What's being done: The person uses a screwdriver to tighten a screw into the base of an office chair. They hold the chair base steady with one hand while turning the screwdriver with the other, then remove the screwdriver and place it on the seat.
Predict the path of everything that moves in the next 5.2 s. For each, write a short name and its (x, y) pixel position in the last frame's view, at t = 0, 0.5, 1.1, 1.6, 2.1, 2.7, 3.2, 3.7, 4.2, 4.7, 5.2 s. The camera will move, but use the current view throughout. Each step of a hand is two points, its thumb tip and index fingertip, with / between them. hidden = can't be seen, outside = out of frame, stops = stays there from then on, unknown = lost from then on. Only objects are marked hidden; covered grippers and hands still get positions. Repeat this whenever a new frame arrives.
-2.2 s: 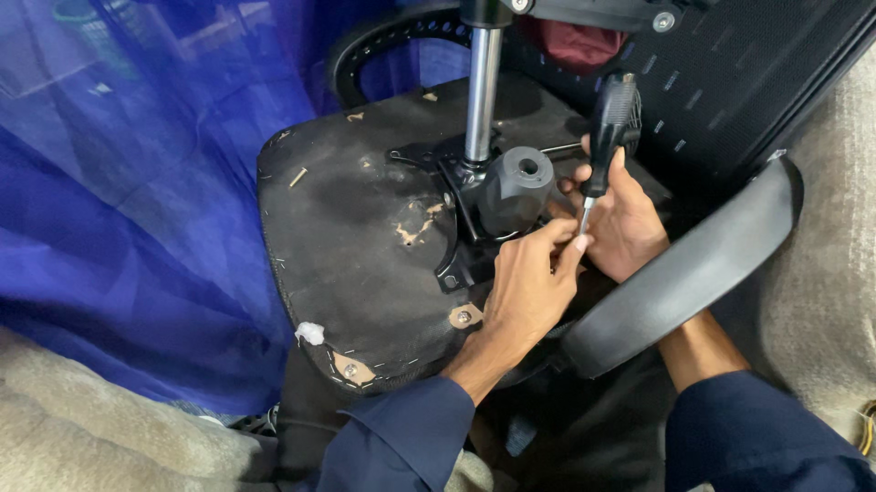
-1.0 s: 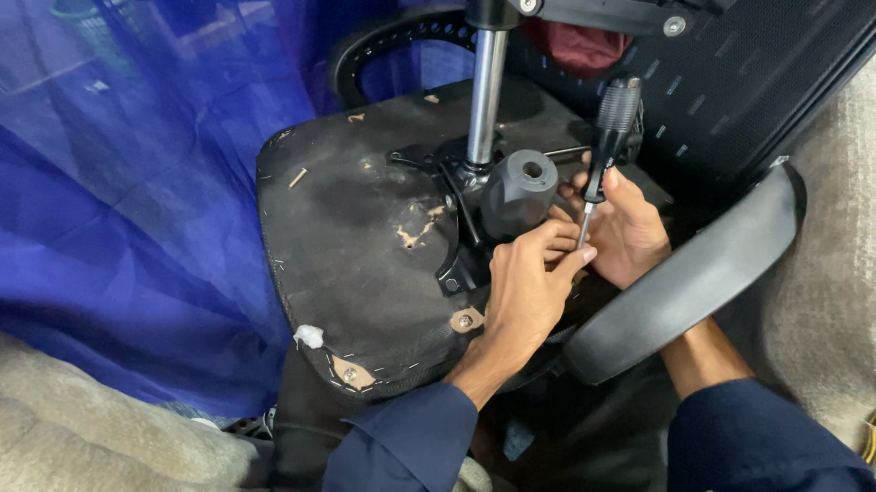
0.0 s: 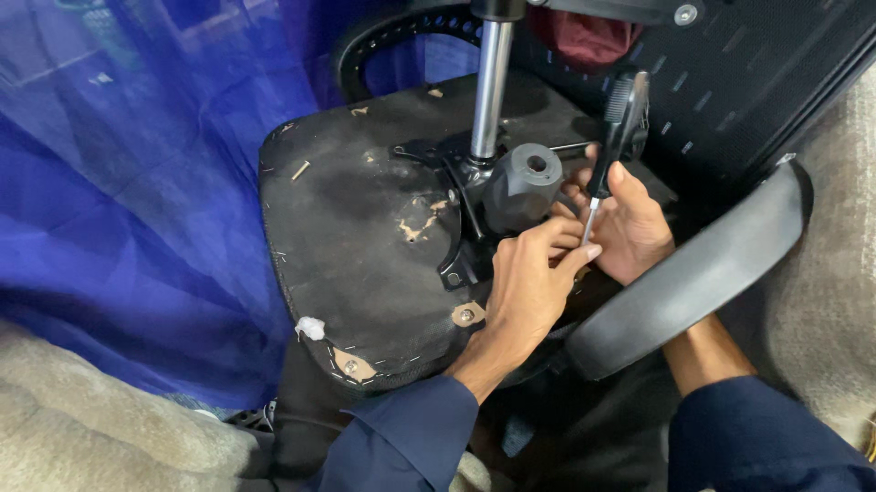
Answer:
left hand: (600, 243)/(590, 230) (581, 246)/(586, 234) (586, 246)/(584, 237) (581, 245)/(584, 228) (587, 243)/(585, 228) (582, 248)/(581, 240) (582, 244)/(583, 230) (583, 238)/(591, 232) (586, 242)/(595, 236) (578, 276)/(585, 229) (589, 245)/(582, 217)
right hand: (621, 158)/(590, 160) (625, 150)/(578, 150) (623, 154)/(584, 144) (626, 157)/(583, 151) (630, 153)/(584, 148) (614, 159)/(577, 150) (622, 154)/(579, 144) (624, 153)/(576, 149) (644, 153)/(583, 159) (638, 157)/(599, 143) (619, 164)/(595, 140)

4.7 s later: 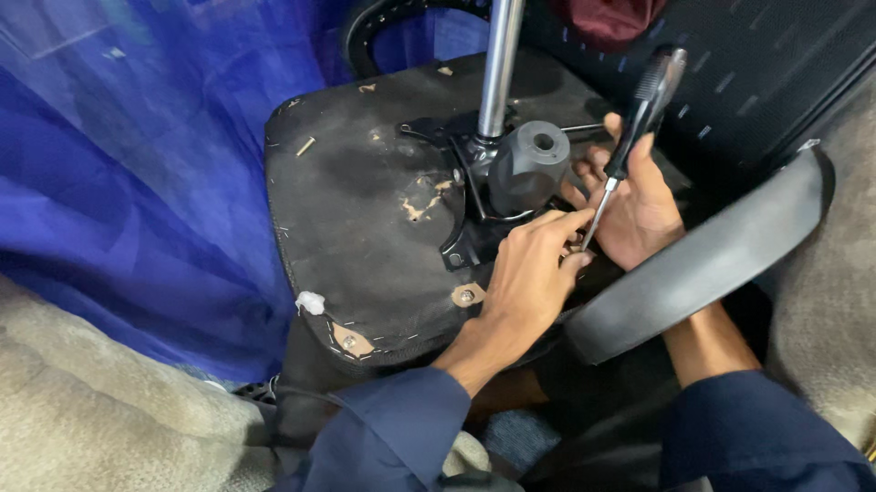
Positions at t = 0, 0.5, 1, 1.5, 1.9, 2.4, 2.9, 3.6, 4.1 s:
black and gray handled screwdriver: (627, 144) (625, 136) (622, 139) (625, 135) (625, 138) (619, 139) (620, 141) (611, 140) (606, 139)
left hand: (583, 261)/(592, 212) (595, 228)/(590, 200) (601, 218)/(603, 214) (596, 218)/(601, 212) (599, 219)/(602, 215) (598, 221)/(601, 224) (598, 223)/(596, 213) (598, 216)/(604, 207) (593, 217)/(599, 206)
right hand: (652, 138)/(611, 123) (632, 144)/(607, 120) (646, 134)/(598, 119) (658, 122)/(597, 115) (648, 134)/(603, 118) (648, 140)/(602, 130) (639, 143)/(598, 137) (636, 135)/(588, 131) (637, 135)/(590, 126)

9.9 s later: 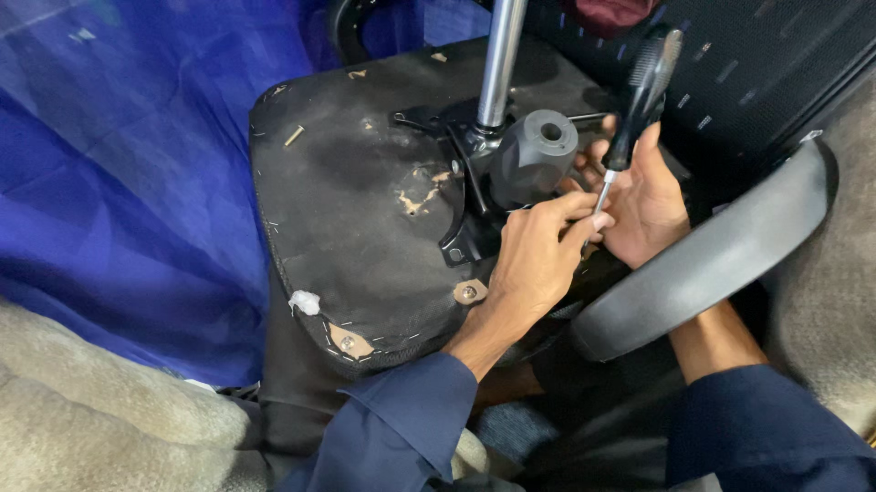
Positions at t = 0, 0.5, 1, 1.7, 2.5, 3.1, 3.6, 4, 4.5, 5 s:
left hand: (604, 218)/(603, 206) (602, 216)/(601, 211) (612, 214)/(607, 216) (593, 249)/(608, 199) (591, 245)/(607, 203) (608, 220)/(611, 213) (600, 221)/(601, 207) (604, 217)/(595, 204) stops
right hand: (659, 122)/(606, 126) (667, 124)/(600, 119) (659, 126)/(603, 115) (655, 118)/(611, 101) (666, 123)/(622, 106) (674, 131)/(619, 114) (664, 131)/(614, 120) (648, 133)/(614, 117) (649, 131)/(607, 121) (639, 135)/(605, 117)

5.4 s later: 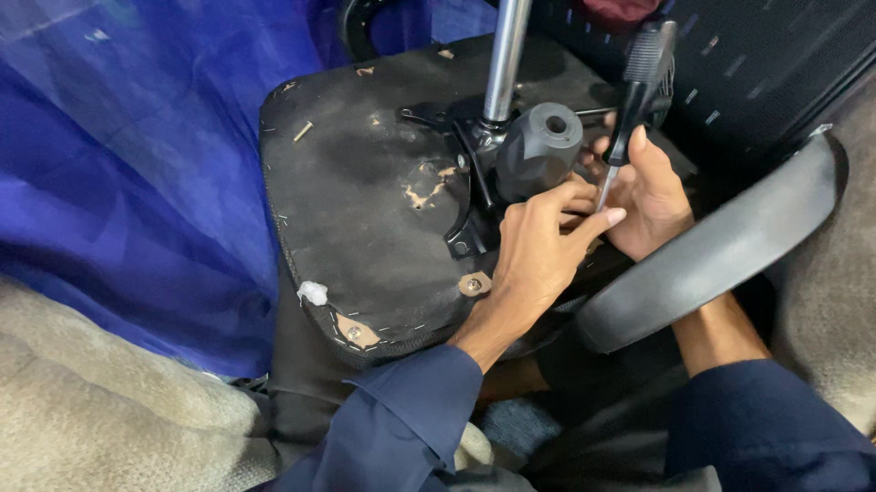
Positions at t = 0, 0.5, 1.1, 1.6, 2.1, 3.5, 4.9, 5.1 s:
left hand: (619, 208)/(604, 194) (617, 203)/(606, 190) (617, 213)/(605, 199) (617, 210)/(610, 202) (614, 206)/(610, 200) (615, 206)/(610, 205) (612, 206)/(611, 205) (602, 243)/(610, 195)
right hand: (647, 132)/(610, 126) (660, 130)/(621, 121) (651, 131)/(618, 120) (659, 125)/(620, 127) (657, 129)/(617, 124) (674, 125)/(621, 121) (668, 115)/(609, 115) (667, 114)/(613, 112)

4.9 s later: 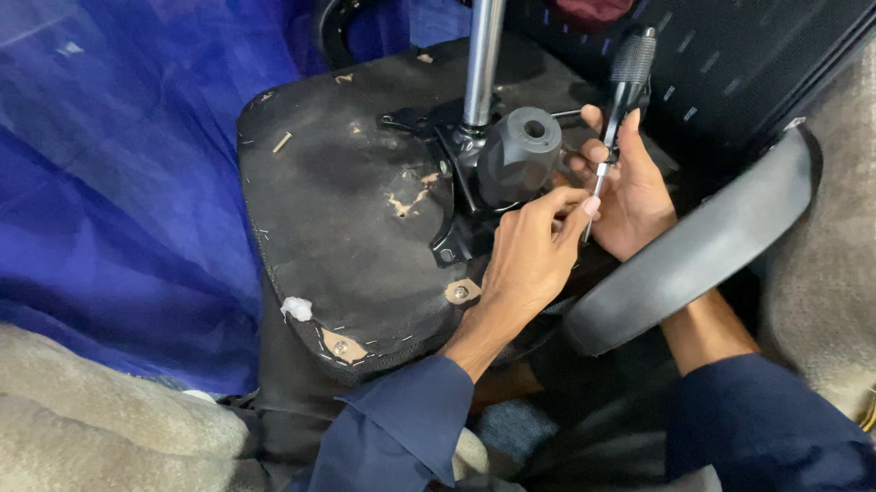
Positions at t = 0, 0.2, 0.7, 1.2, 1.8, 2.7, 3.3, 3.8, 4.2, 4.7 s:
left hand: (593, 208)/(592, 206) (585, 245)/(591, 196) (557, 255)/(577, 191) (579, 236)/(583, 194) (586, 214)/(584, 205) (593, 207)/(598, 195) (587, 209)/(591, 196) (592, 211)/(592, 205) (597, 215)/(587, 202) (598, 217)/(585, 205)
right hand: (644, 114)/(586, 116) (643, 113)/(591, 112) (653, 103)/(598, 105) (642, 116)/(589, 113) (629, 119)/(594, 106) (644, 115)/(586, 112) (637, 119)/(587, 113) (641, 128)/(587, 119) (617, 139)/(595, 122) (613, 140)/(595, 123)

